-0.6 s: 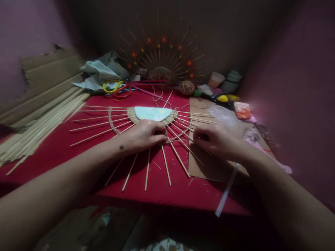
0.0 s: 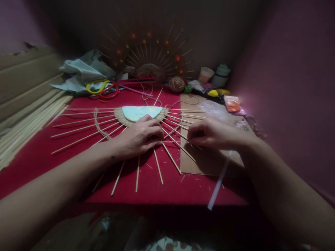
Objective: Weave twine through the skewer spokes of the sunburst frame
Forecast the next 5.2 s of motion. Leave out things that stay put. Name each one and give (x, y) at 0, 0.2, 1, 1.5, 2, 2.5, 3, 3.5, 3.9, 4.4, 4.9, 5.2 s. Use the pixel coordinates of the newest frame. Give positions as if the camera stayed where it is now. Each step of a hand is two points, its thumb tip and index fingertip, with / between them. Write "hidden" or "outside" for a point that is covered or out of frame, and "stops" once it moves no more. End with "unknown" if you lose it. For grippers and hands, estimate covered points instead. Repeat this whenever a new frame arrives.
sunburst frame of skewers with pale blue half-circle hub: (140, 119) (141, 119) (139, 116) (141, 118) (141, 120) (141, 121) (140, 121) (140, 119) (139, 122) (140, 123) (143, 125) (143, 126)
jute twine strand: (178, 139) (179, 142) (182, 153) (185, 127) (182, 127) (184, 125) (187, 125) (194, 139) (194, 128) (186, 124) (184, 126) (183, 127)
left hand: (164, 142)/(163, 141) (163, 141)/(160, 141) (162, 142)/(157, 139) (162, 144)/(158, 143) (160, 142)/(161, 141) (174, 134)/(166, 138) (172, 133)/(164, 139) (168, 132)/(163, 136) (169, 135)/(163, 139) (171, 139)/(163, 144) (178, 133)/(174, 133) (178, 137)/(175, 136)
right hand: (195, 142)/(192, 146) (197, 143)/(193, 149) (203, 165)/(203, 171) (201, 118)/(197, 123) (191, 121)/(191, 123) (191, 121)/(191, 123) (200, 119)/(201, 122) (216, 148)/(213, 150) (211, 126)/(211, 130) (195, 115)/(192, 118) (190, 119)/(187, 123) (188, 119)/(185, 123)

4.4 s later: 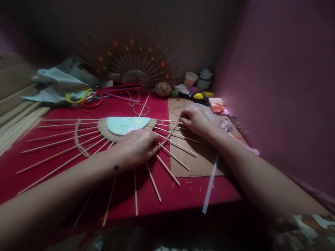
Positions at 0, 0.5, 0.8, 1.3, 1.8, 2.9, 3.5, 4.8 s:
sunburst frame of skewers with pale blue half-circle hub: (126, 132) (129, 134) (129, 134) (127, 130) (126, 131) (128, 129) (122, 120) (124, 118)
jute twine strand: (174, 128) (173, 130) (171, 132) (178, 130) (184, 139) (181, 128) (169, 123) (170, 115)
left hand: (160, 145)/(153, 151) (167, 138)/(163, 138) (166, 142)/(164, 141) (164, 137)/(163, 134) (163, 138)/(161, 136) (165, 139)/(164, 130) (162, 127)/(161, 122) (177, 109)/(174, 114)
right hand: (182, 119)/(180, 122) (177, 123)/(175, 127) (175, 123)/(173, 128) (187, 125)/(184, 126) (200, 143)/(200, 144) (185, 120)/(187, 122) (173, 128)/(169, 126) (181, 115)/(176, 118)

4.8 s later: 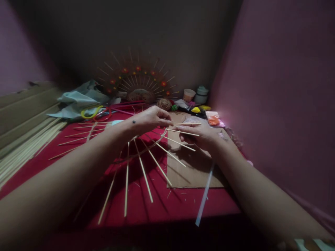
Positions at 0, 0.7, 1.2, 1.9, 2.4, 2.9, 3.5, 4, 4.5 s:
sunburst frame of skewers with pale blue half-circle hub: (129, 132) (128, 129) (127, 126) (134, 133) (132, 134) (130, 135) (128, 134) stops
jute twine strand: (167, 130) (176, 127) (171, 128) (172, 136) (183, 136) (178, 124) (172, 113) (166, 105) (161, 131)
left hand: (174, 124)/(172, 128) (172, 120)/(170, 123) (171, 111)/(170, 114) (169, 125)/(172, 126) (177, 146)/(176, 150) (165, 139)/(162, 145) (162, 151)/(163, 153) (161, 153)/(160, 157) (158, 147)/(160, 149)
right hand: (177, 129)/(174, 132) (190, 132)/(187, 133) (180, 145)/(174, 145) (182, 143)/(176, 146) (196, 138)/(194, 141) (189, 115)/(188, 119) (176, 81)/(170, 91) (160, 61)/(164, 62) unknown

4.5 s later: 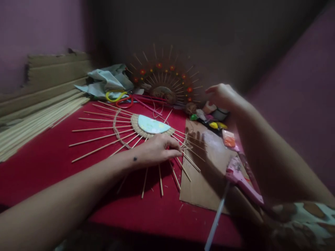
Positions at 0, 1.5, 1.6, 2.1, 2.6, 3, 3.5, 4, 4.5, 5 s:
jute twine strand: (187, 139) (181, 131) (180, 130) (177, 128) (176, 127) (177, 130) (176, 146) (164, 150) (165, 155) (168, 172)
left hand: (181, 155)/(181, 157) (177, 149)/(178, 150) (176, 148)/(178, 149) (173, 146)/(175, 147) (174, 141)/(177, 141) (175, 146)/(178, 146) (171, 154)/(173, 154) (154, 138)/(158, 136) (150, 145)/(156, 141) (162, 161)/(164, 159)

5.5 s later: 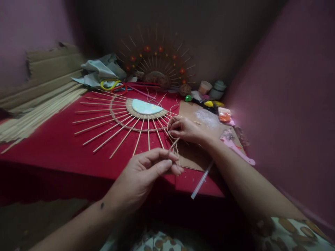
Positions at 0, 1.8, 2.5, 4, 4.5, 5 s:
jute twine strand: (173, 145) (184, 154) (194, 155) (163, 148) (143, 127) (139, 129)
left hand: (173, 161)/(177, 160) (185, 187)/(191, 195) (203, 194)/(212, 202) (161, 153)/(163, 151) (133, 111)/(138, 103) (135, 106)/(138, 105)

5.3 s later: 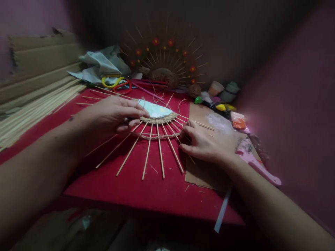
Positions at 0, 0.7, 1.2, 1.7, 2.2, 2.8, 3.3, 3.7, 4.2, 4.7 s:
jute twine strand: (149, 136) (136, 135) (158, 138) (167, 138) (170, 137) (170, 138) (169, 137) (169, 138) (154, 141) (125, 132)
left hand: (146, 118)/(148, 117) (136, 107)/(135, 104) (152, 133)/(149, 135) (152, 139)/(148, 140) (151, 139)/(147, 141) (150, 141)/(141, 143) (149, 143)/(142, 146) (148, 144)/(143, 146) (149, 142)/(147, 145) (110, 86)/(116, 91)
right hand: (184, 146)/(183, 142) (170, 142)/(162, 144) (172, 143)/(163, 142) (192, 129)/(182, 123) (199, 121)/(194, 118) (191, 132)/(185, 127) (190, 132)/(185, 126) (196, 128)/(188, 126) (161, 142)/(157, 146) (163, 143)/(159, 146)

